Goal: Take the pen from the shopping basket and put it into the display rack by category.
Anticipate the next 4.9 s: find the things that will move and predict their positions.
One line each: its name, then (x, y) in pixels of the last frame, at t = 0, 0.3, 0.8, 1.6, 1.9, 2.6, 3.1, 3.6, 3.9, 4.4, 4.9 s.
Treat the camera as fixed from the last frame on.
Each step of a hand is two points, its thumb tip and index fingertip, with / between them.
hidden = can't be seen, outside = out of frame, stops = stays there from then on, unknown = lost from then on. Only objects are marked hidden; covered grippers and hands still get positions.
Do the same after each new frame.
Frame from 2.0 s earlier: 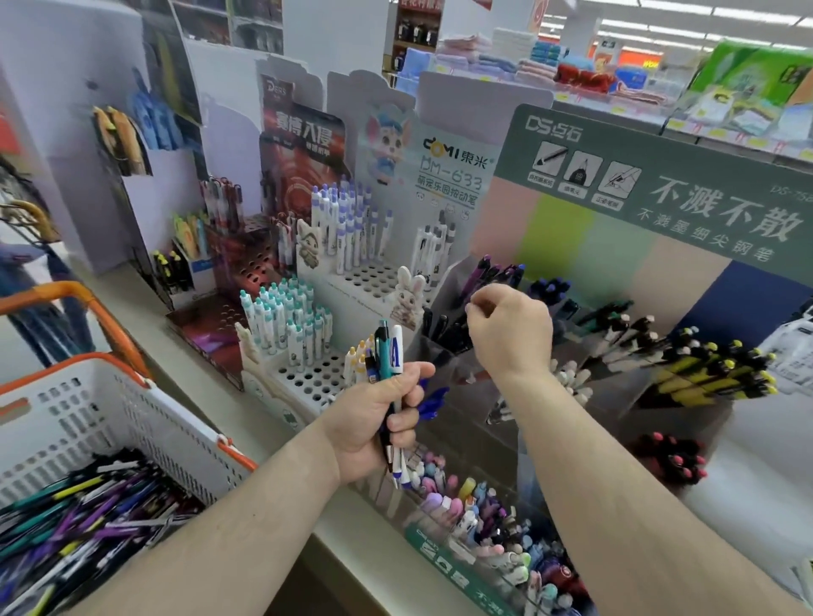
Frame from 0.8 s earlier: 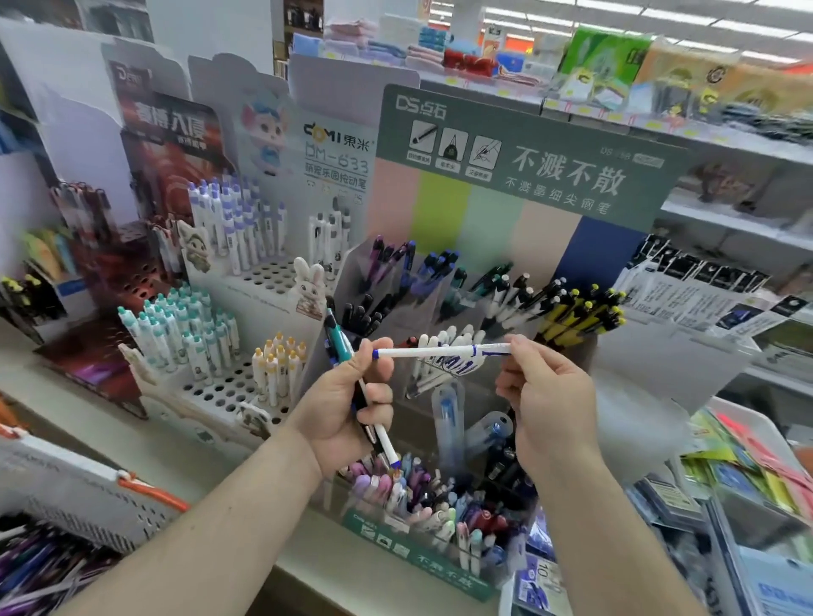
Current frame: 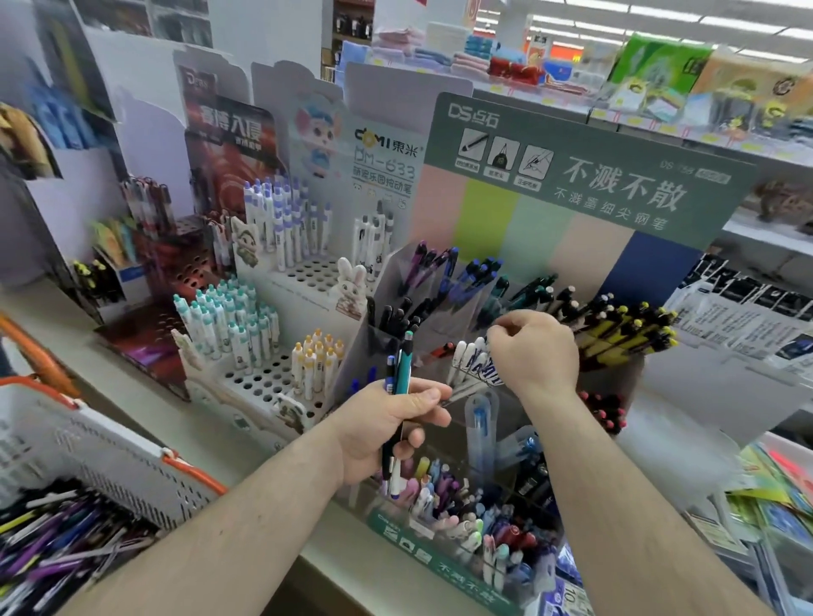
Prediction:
small bunch of assorted pens: (396, 413) (395, 417) (386, 400) (431, 383) (429, 390) (431, 410) hidden hidden hidden hidden hidden
teal pen with black grip: (401, 387) (408, 391) (476, 350) (579, 261) (516, 290) hidden hidden hidden hidden hidden hidden
white pen with blue clip: hidden hidden (390, 397) (436, 384) (433, 389) (436, 411) (493, 378) (533, 313) (483, 360) hidden hidden
blue pen with black grip: (389, 413) (389, 417) (382, 406) (427, 389) (424, 394) (426, 406) (407, 416) (408, 415) (402, 417) (420, 396) (468, 352)
left hand: (434, 394)/(449, 395) (441, 406)/(448, 415) (409, 354)/(433, 355) (462, 349)/(483, 349) (459, 355)/(480, 352) (472, 379)/(475, 395) (445, 372)/(470, 379) (440, 367)/(463, 380) (442, 382)/(460, 391) (455, 411)/(455, 419) (410, 358)/(440, 350)
right hand: (499, 326)/(485, 326) (451, 323)/(454, 334) (531, 329)/(520, 332) (621, 235)/(626, 226) (530, 260)/(530, 253) (434, 330)/(438, 339) (556, 344)/(565, 343) (583, 293)/(588, 290) (493, 318)/(486, 314) (410, 352)/(429, 377) (519, 338)/(528, 337)

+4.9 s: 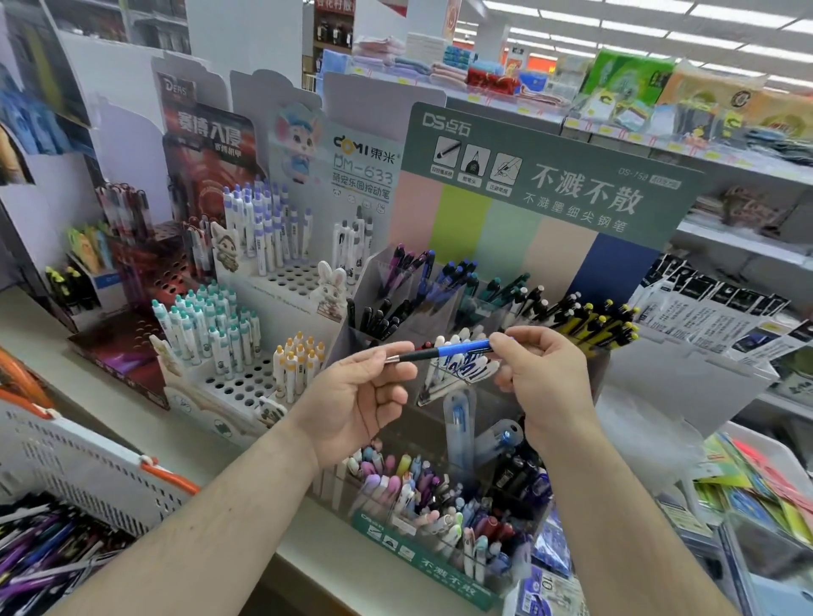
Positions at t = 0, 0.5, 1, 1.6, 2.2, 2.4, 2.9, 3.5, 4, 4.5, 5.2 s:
blue pen with black grip: (445, 351) (508, 230) (431, 271) hidden hidden hidden hidden hidden hidden hidden hidden
left hand: (388, 356)/(418, 348) (382, 315)/(416, 307) (363, 328)/(398, 324) (301, 361)/(331, 358) (56, 586)/(59, 591) outside outside/(111, 590) outside (156, 590)/(153, 593) (115, 607)/(39, 600) outside
right hand: (493, 335)/(501, 334) (553, 214)/(558, 206) (448, 244)/(437, 243) (308, 302)/(301, 297) (121, 512)/(129, 493) (121, 529)/(148, 460) (119, 528)/(155, 459) (125, 530)/(162, 467) stops

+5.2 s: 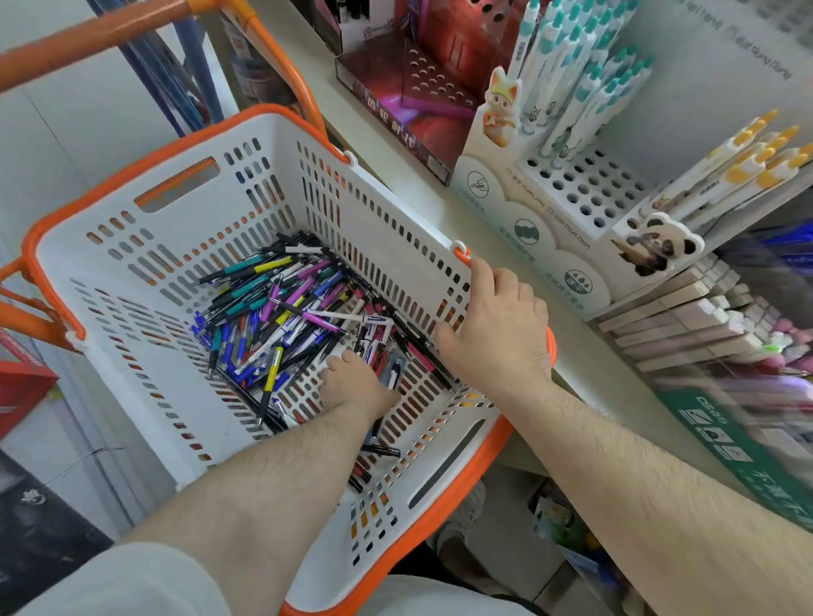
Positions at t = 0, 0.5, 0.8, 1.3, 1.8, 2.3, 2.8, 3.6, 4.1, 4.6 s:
bunch of red, white and blue pens: (377, 356) (377, 366) (379, 338) (382, 355) (349, 308) (412, 290) (512, 291) outside outside outside
blue pen in translucent case: hidden hidden (396, 348) (405, 365) (383, 318) (464, 301) (689, 249) outside outside outside
white pen with blue clip: hidden hidden hidden hidden (365, 201) (439, 172) (559, 222) outside outside outside
left hand: (399, 393)/(348, 364) (389, 393)/(377, 379) (398, 366)/(392, 339) (414, 380)/(400, 341) (396, 316)/(404, 295) (458, 285)/(479, 269) (568, 318)/(563, 305) outside outside outside
right hand: (443, 313)/(475, 260) (443, 314)/(475, 262) (445, 290)/(471, 232) (331, 238)/(352, 266) (387, 214)/(401, 245) (471, 243)/(472, 266) (792, 212)/outside outside outside outside

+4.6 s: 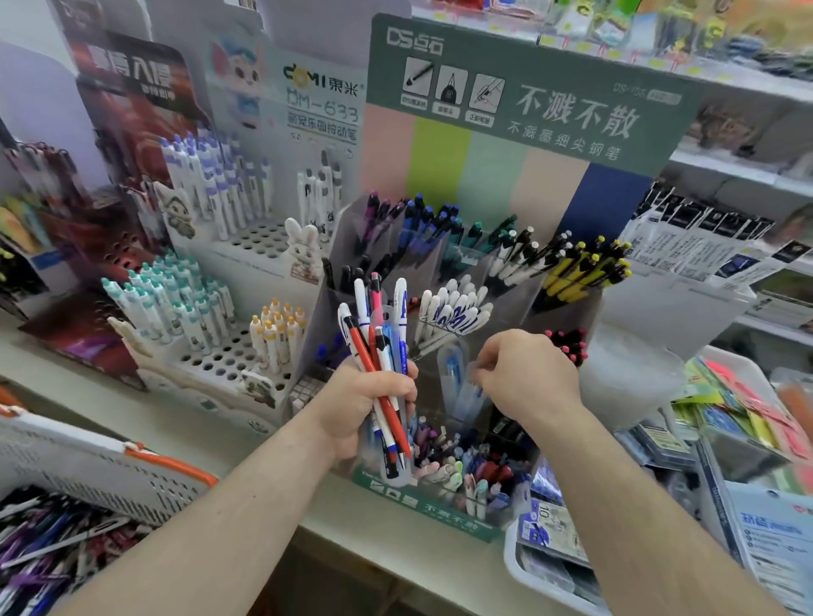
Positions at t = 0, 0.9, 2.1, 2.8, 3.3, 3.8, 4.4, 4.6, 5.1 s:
bunch of red, white and blue pens: (381, 377) (345, 345) (364, 335) (375, 343) (373, 351) (362, 327) (395, 358) (400, 364) (400, 366)
white pen with blue clip: (400, 324) (459, 300) (449, 306) hidden hidden hidden hidden hidden hidden
blue pen in translucent case: hidden (355, 339) (376, 345) (388, 360) (407, 355) (440, 331) (523, 320) (518, 346) (477, 401)
clear pen with blue grip: hidden hidden hidden hidden hidden (381, 303) (419, 348) (422, 353) (426, 358)
white pen with black grip: hidden hidden (369, 347) (382, 343) (383, 348) (394, 356) (406, 365) (410, 371) (412, 370)
left hand: (415, 392)/(422, 375) (377, 348)/(381, 344) (403, 333)/(404, 318) (410, 361)/(424, 345) (419, 345)/(426, 339) (403, 316)/(404, 317) (434, 370)/(438, 366) (436, 374)/(439, 370) (436, 376)/(442, 372)
right hand: (471, 361)/(477, 362) (488, 262)/(479, 270) (463, 262)/(453, 264) (388, 297)/(399, 288) (432, 272)/(427, 284) (467, 267)/(461, 277) (583, 275)/(583, 282) (546, 304)/(550, 307) (480, 365)/(481, 364)

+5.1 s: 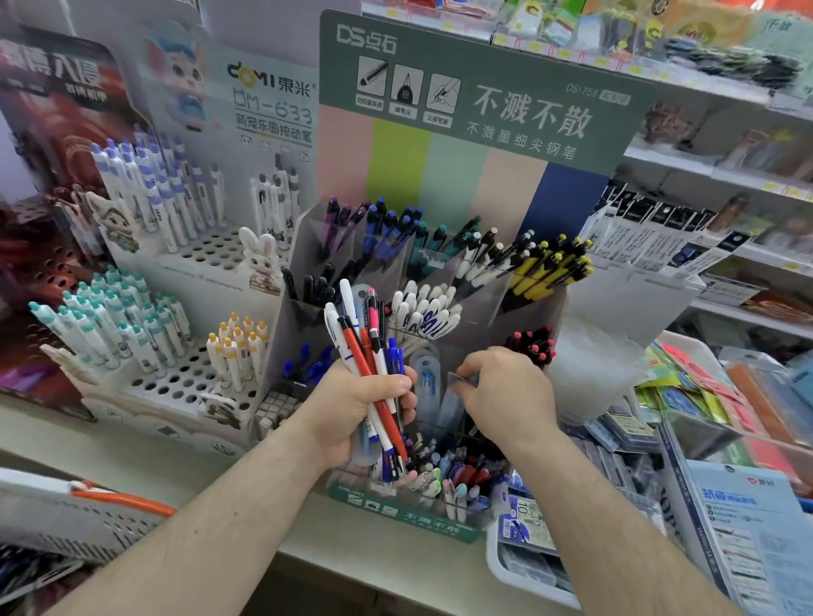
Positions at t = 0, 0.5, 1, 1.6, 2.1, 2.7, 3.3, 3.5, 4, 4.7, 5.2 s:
bunch of red, white and blue pens: (371, 378) (360, 384) (299, 371) (210, 379) (193, 379) (240, 368) (328, 305) (368, 276) (403, 287) (407, 304) (411, 322)
blue pen in translucent case: (451, 406) (458, 399) (466, 390) stops
clear pen with blue grip: (398, 368) (396, 367) (396, 336) (310, 316) (281, 362) hidden hidden hidden hidden hidden hidden
white pen with black grip: (384, 381) (375, 377) (311, 370) (215, 367) (212, 376) (290, 353) (420, 286) (489, 244) (524, 227) (488, 268) hidden
clear pen with blue grip: hidden hidden hidden hidden hidden hidden hidden hidden (421, 283) (430, 302) (433, 319)
left hand: (409, 386)/(415, 381) (405, 383)/(410, 372) (341, 366)/(332, 349) (250, 357)/(238, 341) (245, 376)/(244, 358) (279, 350)/(279, 342) (355, 283)/(352, 273) (399, 258)/(394, 250) (445, 278)/(436, 260) (453, 313)/(452, 285) (447, 347)/(458, 312)
right hand: (452, 370)/(453, 368) (397, 348)/(397, 360) (457, 305)/(447, 314) (324, 300)/(321, 305) (283, 341)/(290, 351) (300, 296)/(297, 310) (485, 268)/(480, 270) (568, 227)/(565, 228) (560, 183)/(559, 185) (517, 242)/(516, 243) (425, 232)/(421, 247)

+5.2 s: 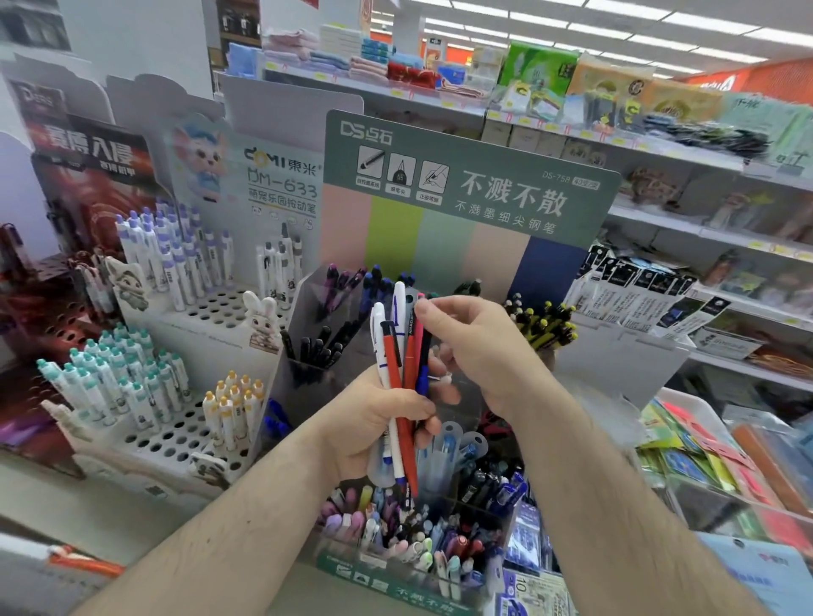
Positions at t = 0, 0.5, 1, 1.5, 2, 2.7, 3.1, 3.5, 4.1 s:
bunch of red, white and blue pens: (400, 387) (367, 397) (336, 392) (286, 397) (240, 383) (188, 423) (178, 429) (189, 431) (235, 432)
clear pen with blue grip: (422, 385) (394, 395) (367, 394) (366, 377) (337, 354) (287, 403) (301, 378) (295, 414) hidden
black pen: (426, 349) (401, 362) (355, 362) (313, 361) (238, 351) (194, 384) (187, 389) (204, 391) (270, 400)
left hand: (435, 413)/(446, 378) (409, 409)/(417, 393) (377, 398)/(378, 394) (325, 393)/(335, 388) (264, 355)/(280, 356) (225, 405)/(235, 400) (215, 410)/(225, 405) (231, 417)/(239, 411) (273, 427)/(270, 412)
right hand: (414, 302)/(411, 315) (394, 314)/(395, 328) (348, 347)/(365, 359) (406, 317)/(401, 332) (396, 336)/(391, 332) (330, 382)/(309, 380) (339, 361)/(317, 360) (310, 403)/(291, 397) (271, 353)/(266, 355)

